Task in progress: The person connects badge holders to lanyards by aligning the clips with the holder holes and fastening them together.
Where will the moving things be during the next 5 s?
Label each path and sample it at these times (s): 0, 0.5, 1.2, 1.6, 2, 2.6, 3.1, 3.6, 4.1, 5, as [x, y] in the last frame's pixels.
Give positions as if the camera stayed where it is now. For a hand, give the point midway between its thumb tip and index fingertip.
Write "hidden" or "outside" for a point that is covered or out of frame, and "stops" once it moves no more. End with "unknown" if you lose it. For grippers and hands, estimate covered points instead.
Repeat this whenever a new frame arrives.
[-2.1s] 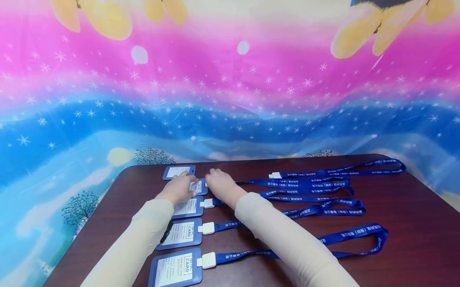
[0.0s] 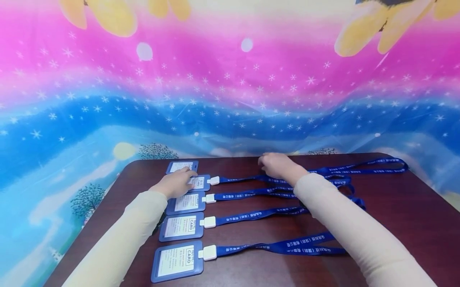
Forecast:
blue badge holder with white card: [183, 167] [183, 167] [183, 167] [184, 167] [190, 166] [201, 166] [203, 167] stops
blue lanyard with white clip: [345, 169] [345, 169] [344, 169] [343, 168] [343, 169] [344, 169] [343, 169] [320, 168] [300, 168] [285, 167]
left hand: [198, 181] [195, 179] [189, 168] [187, 165] [193, 165] [206, 164] [209, 166] stops
right hand: [262, 168] [278, 172] [279, 173] [279, 173] [280, 173] [280, 173] [279, 174] [254, 169] [236, 169] [224, 167]

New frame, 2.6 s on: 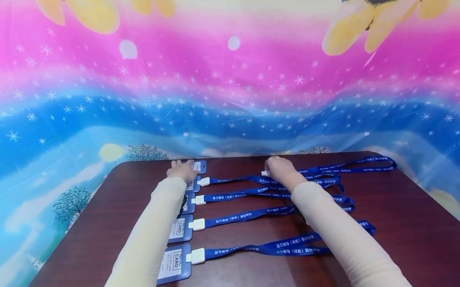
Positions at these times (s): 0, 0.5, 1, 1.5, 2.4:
blue lanyard with white clip: [333, 168] [332, 168] [310, 168] [290, 168] [275, 167]
right hand: [270, 173] [269, 174] [244, 169] [227, 170] [214, 168]

